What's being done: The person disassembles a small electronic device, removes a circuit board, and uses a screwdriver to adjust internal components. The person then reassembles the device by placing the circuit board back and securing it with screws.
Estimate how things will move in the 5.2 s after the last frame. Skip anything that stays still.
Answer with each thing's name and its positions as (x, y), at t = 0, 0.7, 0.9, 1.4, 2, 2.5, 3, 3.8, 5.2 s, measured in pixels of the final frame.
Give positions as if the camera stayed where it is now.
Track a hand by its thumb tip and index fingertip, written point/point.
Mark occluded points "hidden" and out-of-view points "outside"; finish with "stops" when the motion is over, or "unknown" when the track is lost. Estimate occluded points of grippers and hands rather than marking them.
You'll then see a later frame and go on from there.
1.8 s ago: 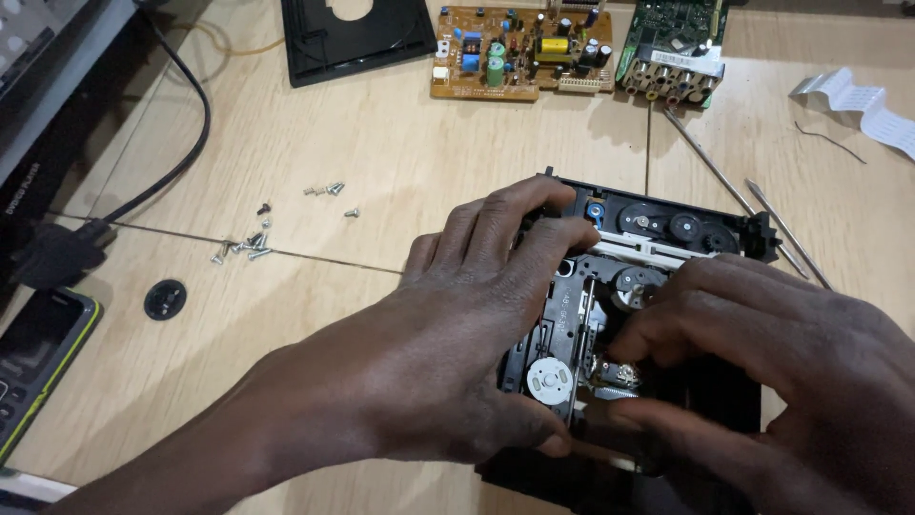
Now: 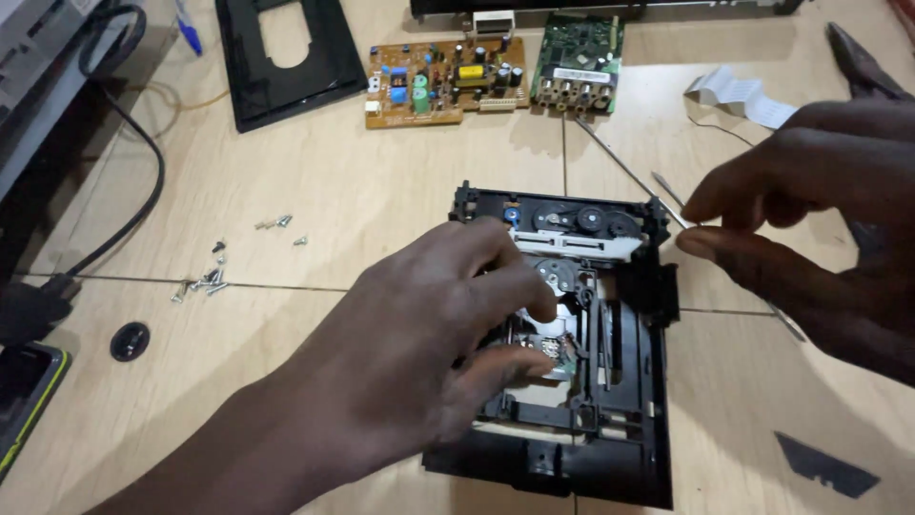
thin metal flat screwdriver shaft: (726, 255) (726, 255) (726, 255) (703, 250) (717, 324) (695, 351) (667, 358) (606, 367) (606, 367)
short steel guide rod: (602, 343) (602, 343) (602, 343) (602, 343) (602, 343) (602, 343) (602, 343) hidden (570, 337)
laser pickup with small green circuit board: (546, 351) (547, 346) (536, 349) (535, 346) (530, 340) stops
left hand: (547, 366)/(549, 317) (541, 357)/(531, 329) (521, 358)/(520, 329) (512, 357)/(518, 324) (498, 347)/(513, 318) (497, 350)/(521, 313) (496, 347)/(517, 316) (509, 351)/(522, 315) (511, 345)/(517, 314)
right hand: (685, 234)/(702, 224) (663, 349)/(636, 337) (744, 236)/(731, 222) (724, 281)/(746, 271) (795, 307)/(750, 306) (752, 343)/(711, 345) (700, 366)/(671, 342) (626, 375)/(581, 372) (574, 321)/(579, 292)

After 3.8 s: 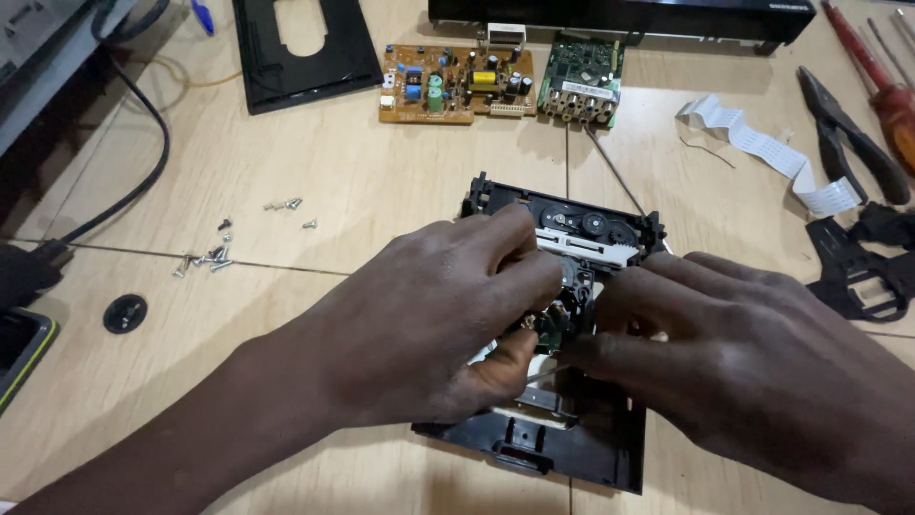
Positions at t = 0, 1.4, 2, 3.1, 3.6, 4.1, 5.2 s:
thin metal flat screwdriver shaft: (555, 370) (555, 370) (555, 370) (555, 370) (648, 324) (711, 292) (771, 393)
left hand: (520, 333)/(536, 299) (521, 329)/(530, 299) (517, 333)/(529, 297) (517, 329)/(531, 296) (518, 328)/(528, 294) (519, 329)/(536, 300) (507, 328)/(514, 297)
right hand: (623, 363)/(582, 359) (577, 312)/(582, 286) (582, 323)/(584, 288) (618, 341)/(601, 305) unknown

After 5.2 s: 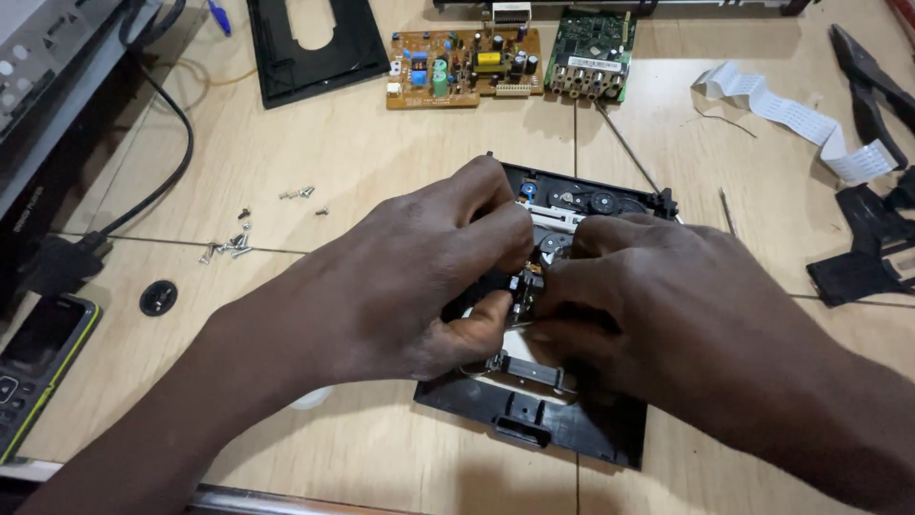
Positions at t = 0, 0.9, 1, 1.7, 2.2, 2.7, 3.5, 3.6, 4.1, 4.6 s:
short steel guide rod: hidden (586, 308) (587, 309) (591, 315) (589, 321) stops
laser pickup with small green circuit board: (523, 292) (550, 301) (553, 302) (551, 298) (553, 303) stops
left hand: (496, 300)/(502, 268) (519, 305)/(543, 274) (538, 316)/(549, 269) (550, 329)/(550, 279) (550, 331)/(551, 291) (551, 335)/(553, 289) (554, 332)/(553, 291) (552, 331)/(552, 292) (548, 338)/(546, 293) (557, 333)/(555, 291)
right hand: (533, 340)/(547, 330) (632, 298)/(608, 286) (630, 300)/(612, 287) (648, 268)/(615, 273) (628, 270)/(604, 281) (644, 272)/(591, 281) (622, 277)/(586, 286) (611, 288)/(582, 286) (630, 269)/(602, 266) (651, 281)/(606, 287)

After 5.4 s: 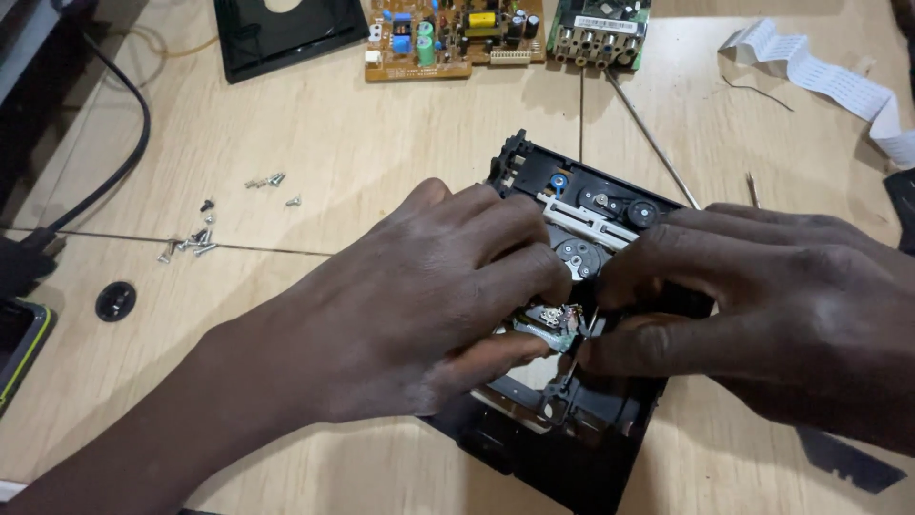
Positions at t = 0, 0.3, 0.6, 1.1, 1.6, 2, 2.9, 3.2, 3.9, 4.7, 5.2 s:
black disc drive mechanism: (558, 329) (559, 328) (559, 325) (558, 326) (558, 322) (559, 321) (558, 317) (554, 316) (573, 320) (560, 311) (550, 308)
short steel guide rod: (586, 336) (586, 333) (586, 333) (586, 333) (581, 339) (577, 335) (559, 332) stops
laser pickup with small green circuit board: (549, 322) (546, 323) (548, 321) (548, 322) (550, 323) (547, 322) (540, 324) (532, 322) (499, 340) (527, 339) (538, 301)
left hand: (545, 349)/(555, 296) (546, 351)/(541, 309) (542, 349)/(550, 305) (540, 347)/(553, 302) (544, 353)/(554, 294) (534, 345)/(549, 298) (527, 364)/(530, 301) (516, 428)/(514, 313) (520, 384)/(541, 259) (519, 350)/(551, 195) (537, 307)/(551, 201)
right hand: (632, 317)/(589, 352) (675, 248)/(623, 245) (679, 251)/(628, 245) (668, 263)/(624, 260) (668, 261)/(619, 254) (667, 262)/(617, 253) (687, 239)/(616, 259) (682, 242)/(615, 258) (685, 245)/(620, 253) (705, 234)/(624, 250) (666, 250)/(614, 261)

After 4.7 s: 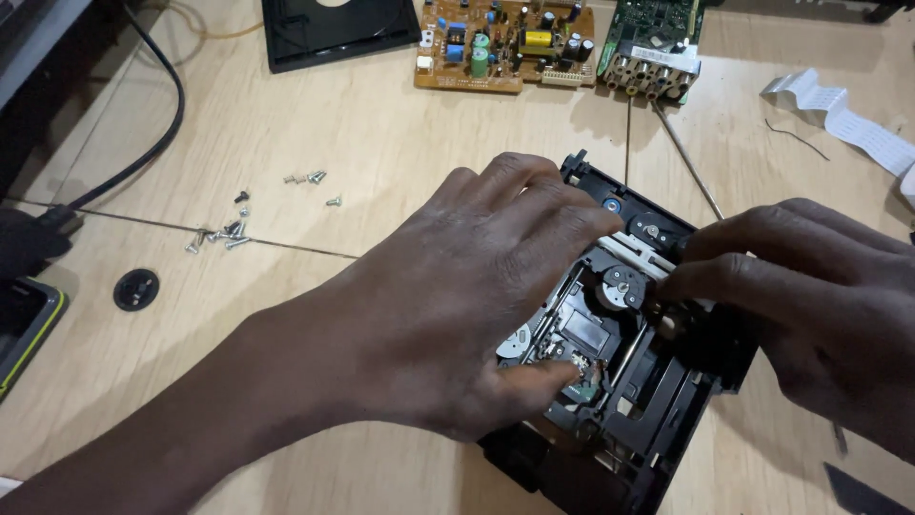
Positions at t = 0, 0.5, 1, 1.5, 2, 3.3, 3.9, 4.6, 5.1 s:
black disc drive mechanism: (608, 339) (600, 336) (606, 338) (600, 339) (602, 339) (600, 341) (602, 340) (601, 341) (563, 351)
laser pickup with small green circuit board: (579, 366) (595, 330) (597, 332) (575, 360) (579, 359) (593, 341) stops
left hand: (570, 377)/(618, 226) (596, 336)/(620, 232) (567, 453)/(616, 310) (566, 428)/(582, 344) (568, 375)/(592, 319) (537, 425)/(619, 290) (491, 368)/(600, 300) (483, 373)/(579, 308) (456, 391)/(545, 322)
right hand: (752, 275)/(671, 283) (716, 288)/(662, 294) (716, 297)/(663, 296) (717, 293)/(662, 295) (726, 286)/(664, 292) (715, 289)/(661, 300) (698, 305)/(659, 288) (687, 317)/(654, 289) unknown

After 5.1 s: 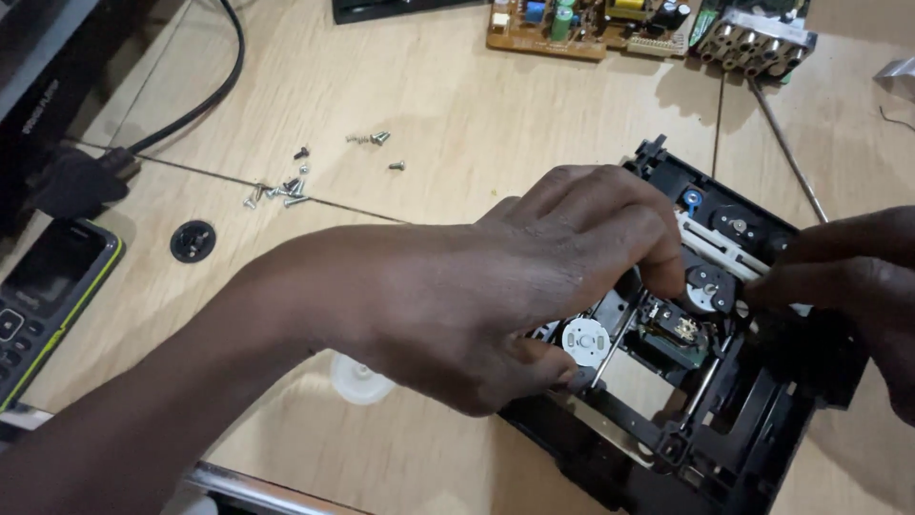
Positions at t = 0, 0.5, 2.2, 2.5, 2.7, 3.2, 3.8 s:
black disc drive mechanism: (679, 340) (678, 395) (693, 376) (679, 366) (669, 362) (679, 360) (671, 359)
thin metal flat screwdriver shaft: outside outside hidden outside (842, 372) (791, 383) (777, 394)
left hand: (549, 373)/(660, 309) (585, 402)/(664, 364) (672, 329)/(715, 132) (619, 412)/(692, 137) (629, 404)/(686, 148) (639, 398)/(679, 169) (638, 399)/(680, 174)

